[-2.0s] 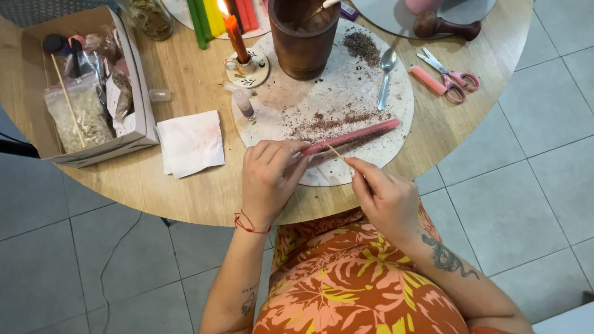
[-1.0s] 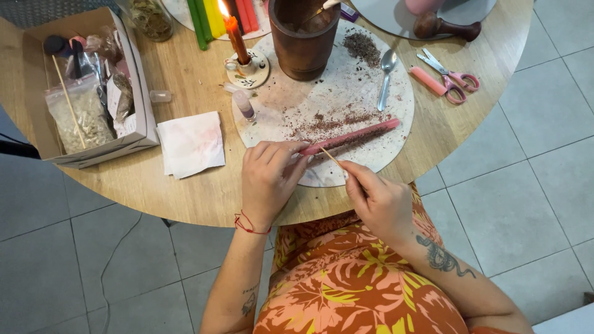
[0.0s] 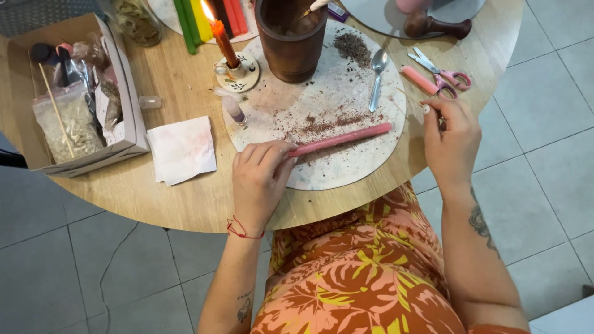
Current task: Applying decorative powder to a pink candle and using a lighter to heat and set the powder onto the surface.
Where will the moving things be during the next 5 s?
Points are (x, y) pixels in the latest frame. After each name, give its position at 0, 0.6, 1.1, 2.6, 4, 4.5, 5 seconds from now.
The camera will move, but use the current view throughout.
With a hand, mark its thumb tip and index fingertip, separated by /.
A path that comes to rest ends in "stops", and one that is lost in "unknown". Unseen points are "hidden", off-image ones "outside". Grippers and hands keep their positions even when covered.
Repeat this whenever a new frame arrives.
long pink candle: (340, 139) (340, 140) (334, 146) (333, 144) (326, 147) stops
small gold spoon with pale handle: (308, 11) (308, 11) (308, 11) (307, 21) (318, 132) stops
right hand: (432, 107)/(426, 102) (396, 127)/(390, 124) (399, 88)/(393, 80) (316, 9)/(306, 22) (338, 128)/(319, 125) (340, 129)/(324, 121) (342, 126)/(324, 123)

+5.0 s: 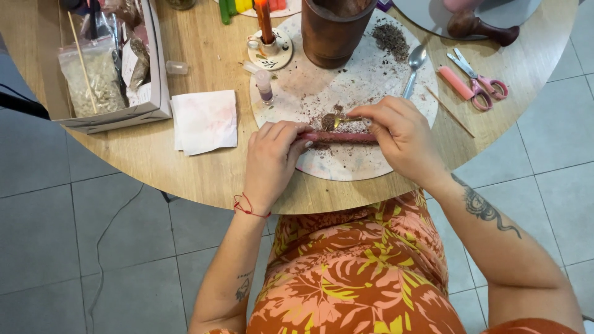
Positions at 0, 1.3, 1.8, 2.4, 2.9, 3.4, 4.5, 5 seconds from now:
small gold spoon with pale handle: (348, 119) (358, 121) (372, 123) (383, 123) (384, 127) (402, 123) (424, 129) (421, 135)
right hand: (370, 118)/(352, 113) (381, 121)/(362, 115) (396, 124)/(377, 121) (407, 124)/(385, 120) (407, 126)/(389, 125) (427, 126)/(409, 117) (452, 132)/(432, 126) (466, 145)/(427, 138)

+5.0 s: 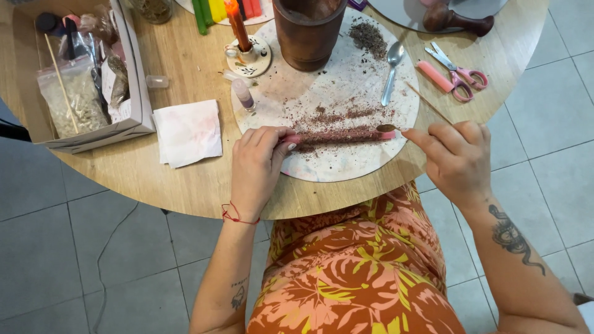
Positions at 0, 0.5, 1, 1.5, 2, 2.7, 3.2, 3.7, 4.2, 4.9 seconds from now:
small gold spoon with pale handle: (403, 131) (389, 129) (376, 133) (408, 124) outside (364, 4) (376, 117) (381, 120) (392, 119) (393, 122)
right hand: (447, 138)/(409, 133) (414, 128)/(393, 128) (396, 130)/(379, 129) (436, 129)/(417, 124) outside outside/(369, 4) (397, 114)/(382, 111) (401, 117)/(386, 114) (414, 118)/(399, 110) (415, 121)/(398, 117)

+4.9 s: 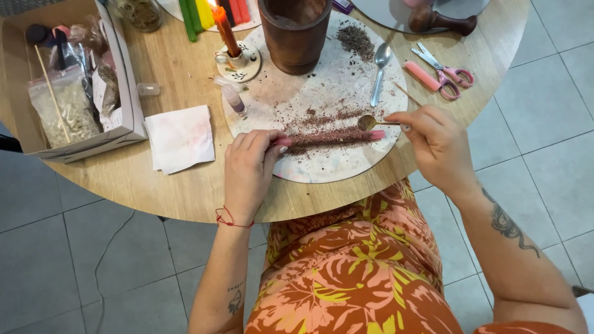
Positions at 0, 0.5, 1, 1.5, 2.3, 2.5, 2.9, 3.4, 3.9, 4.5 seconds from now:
small gold spoon with pale handle: (384, 122) (398, 125) (390, 128) (401, 128) (326, 125) (312, 124) (310, 127) (329, 104) outside outside
short pink candle: (422, 76) (422, 76) (422, 76) (422, 76) (422, 76) (422, 76) (422, 76) (422, 76) (422, 76) (419, 18)
right hand: (406, 120)/(389, 118) (423, 125)/(405, 124) (414, 129)/(395, 126) (424, 129)/(407, 128) (350, 125)/(332, 122) (340, 122)/(318, 121) (337, 124)/(314, 124) (355, 99)/(335, 96) outside (428, 30)/(427, 27)

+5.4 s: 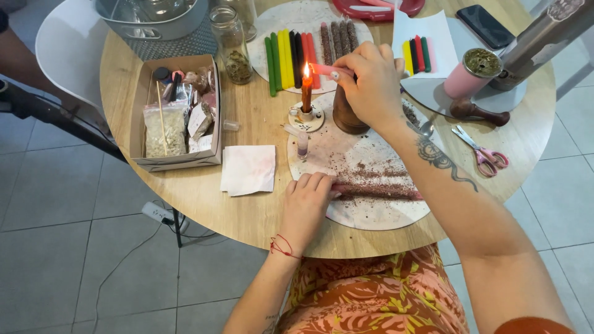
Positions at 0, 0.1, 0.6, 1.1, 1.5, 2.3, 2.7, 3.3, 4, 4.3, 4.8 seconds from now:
short pink candle: (328, 71) (328, 71) (334, 71) (417, 112) (464, 167) (447, 189) (454, 193) (451, 191) (453, 189) stops
right hand: (333, 73)/(334, 71) (333, 72)/(334, 71) (338, 76)/(339, 73) (417, 122)/(423, 112) (467, 180)/(471, 166) (457, 189)/(454, 180) (468, 190)/(464, 185) (464, 189)/(461, 187) (469, 182)/(462, 186) stops

